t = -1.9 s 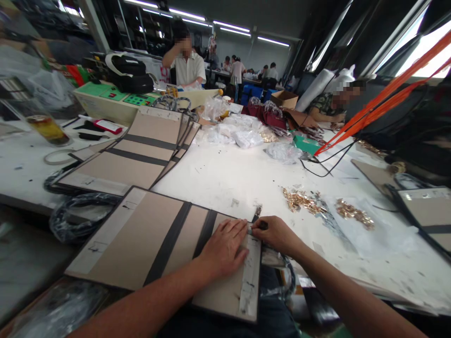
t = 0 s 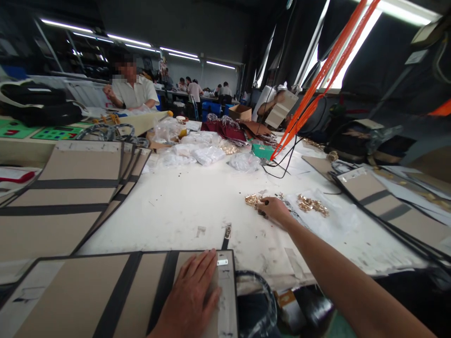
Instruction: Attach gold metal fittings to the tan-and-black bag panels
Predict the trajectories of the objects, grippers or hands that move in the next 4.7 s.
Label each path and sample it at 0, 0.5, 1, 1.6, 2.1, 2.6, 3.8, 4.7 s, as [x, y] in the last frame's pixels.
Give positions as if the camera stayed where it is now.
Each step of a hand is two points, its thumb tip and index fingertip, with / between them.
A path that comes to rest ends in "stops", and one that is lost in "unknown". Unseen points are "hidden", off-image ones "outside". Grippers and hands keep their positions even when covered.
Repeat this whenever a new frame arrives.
wooden-handled hand tool: hidden hidden [306, 257] hidden hidden hidden [210, 282] [208, 271]
small square metal plate: hidden hidden [277, 229] [224, 324] [222, 316] [224, 314] stops
left hand: [215, 287]/[221, 258] [216, 286]/[221, 257] [216, 290]/[221, 259] [221, 296]/[222, 264] [215, 291]/[221, 265] [216, 290]/[221, 265] stops
right hand: [260, 206]/[261, 203] [268, 218]/[267, 216] [280, 229]/[282, 232] [233, 317]/[228, 315] [234, 305]/[226, 311] [232, 304]/[227, 309] [211, 246]/[221, 269] [202, 244]/[215, 268]

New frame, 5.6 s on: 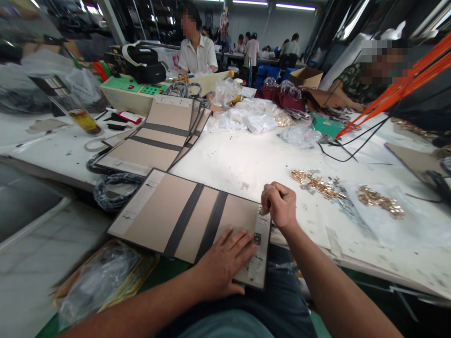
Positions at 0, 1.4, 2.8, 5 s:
tan-and-black bag panel with handles: [195, 225] [195, 225] [190, 217] [342, 280]
wooden-handled hand tool: [264, 210] [270, 226] [272, 259] hidden
small oblong metal plate: [263, 214] [263, 214] hidden [248, 274]
small square metal plate: [257, 238] [257, 238] hidden [264, 255]
left hand: [248, 290]/[258, 245] [246, 279]/[262, 240] [232, 245]/[249, 227] [237, 261]/[254, 235]
right hand: [266, 187]/[271, 205] [274, 202]/[277, 225] [271, 271]/[267, 284] [305, 225]/[296, 211]

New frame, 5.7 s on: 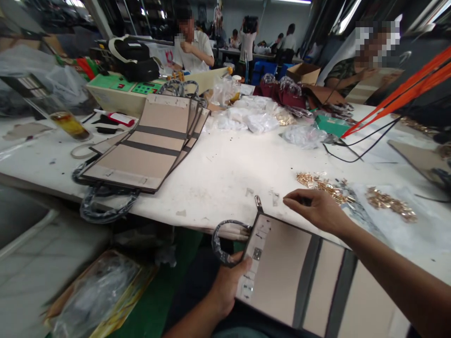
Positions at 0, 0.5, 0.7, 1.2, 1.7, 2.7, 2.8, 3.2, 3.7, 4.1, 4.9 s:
tan-and-black bag panel with handles: [323, 286] [339, 282] [344, 280] [342, 283] [338, 274] [320, 274] stops
wooden-handled hand tool: hidden [287, 238] [284, 241] [270, 244] hidden hidden hidden [319, 269] [315, 263] [316, 259] hidden
small oblong metal plate: [247, 287] [259, 282] [262, 284] [263, 285] [263, 281] [249, 277] stops
small square metal plate: [257, 254] [268, 244] [266, 245] [265, 252] [263, 253] [274, 251] hidden hidden hidden hidden hidden
left hand: [253, 257]/[258, 254] [266, 248]/[265, 248] [266, 248]/[265, 247] [267, 250]/[265, 252] [266, 252]/[265, 253] [256, 248]/[259, 221] [264, 245]/[275, 222] [259, 236]/[269, 216] [259, 231]/[269, 212] [259, 230]/[271, 214] [254, 230]/[265, 211]
right hand: [284, 202]/[287, 206] [315, 210]/[318, 232] [318, 214]/[320, 234] [270, 217]/[278, 244] unknown

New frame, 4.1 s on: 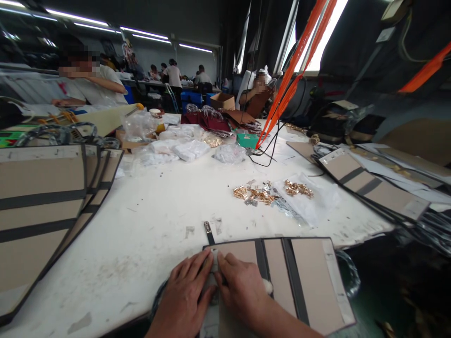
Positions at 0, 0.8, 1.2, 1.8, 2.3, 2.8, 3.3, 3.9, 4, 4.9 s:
wooden-handled hand tool: [266, 284] hidden hidden [302, 225] [313, 231] [306, 237] [310, 237] [308, 237] [299, 241] hidden
small oblong metal plate: hidden hidden hidden hidden hidden hidden hidden hidden [266, 212] [214, 258]
left hand: [209, 283]/[215, 256] [204, 284]/[210, 254] [206, 285]/[210, 255] [207, 285]/[210, 255] [208, 287]/[211, 256] [211, 297]/[210, 259] [211, 296]/[211, 259] [212, 295]/[211, 258] [212, 295]/[211, 258] [215, 298]/[210, 260]
right hand: [222, 276]/[214, 259] [280, 203]/[280, 205] [282, 204]/[283, 205] [283, 206]/[283, 207] [288, 208]/[284, 204] [279, 212]/[280, 214] [285, 212]/[283, 210] [280, 209]/[280, 209] [269, 216]/[267, 215] [220, 264]/[217, 265]

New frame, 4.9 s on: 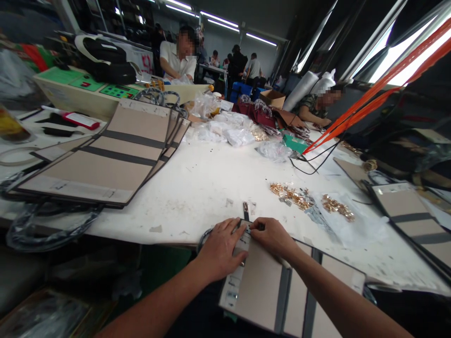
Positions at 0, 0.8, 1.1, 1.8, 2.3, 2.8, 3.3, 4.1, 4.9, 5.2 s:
tan-and-black bag panel with handles: [295, 286] [295, 286] [295, 286] [295, 286] [295, 286] [295, 286] [295, 286] [303, 289] [303, 292] [301, 288]
wooden-handled hand tool: hidden [282, 262] [285, 264] hidden hidden hidden hidden hidden [291, 249] [287, 249]
left hand: [244, 254]/[246, 226] [246, 234]/[252, 225] [247, 229]/[250, 229] [247, 229]/[251, 227] [249, 231]/[251, 227] [248, 231]/[251, 228] [248, 232]/[250, 229] [246, 226]/[243, 221] [250, 229]/[245, 229] [249, 229]/[244, 229]
right hand: [254, 232]/[250, 232] [254, 231]/[250, 233] [258, 233]/[252, 230] [257, 238]/[254, 233] [256, 238]/[254, 234] [257, 239]/[254, 232] [259, 234]/[255, 233] [259, 235]/[254, 234] [269, 215]/[265, 213] [289, 212]/[292, 228]

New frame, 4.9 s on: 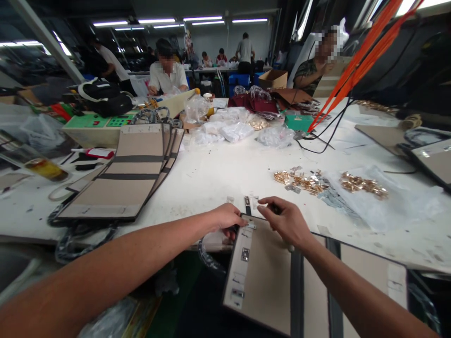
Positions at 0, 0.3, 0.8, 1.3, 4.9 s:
tan-and-black bag panel with handles: [314, 286] [313, 283] [312, 280] [311, 276] hidden
wooden-handled hand tool: [288, 242] [280, 244] [250, 216] [240, 220] hidden
left hand: [249, 225]/[243, 226] [247, 225]/[242, 226] [245, 225]/[241, 224] [245, 225]/[239, 225] [160, 148]/[143, 136]
right hand: [259, 209]/[258, 208] [279, 203]/[287, 220] [262, 187]/[266, 209] [247, 190]/[253, 212] unknown

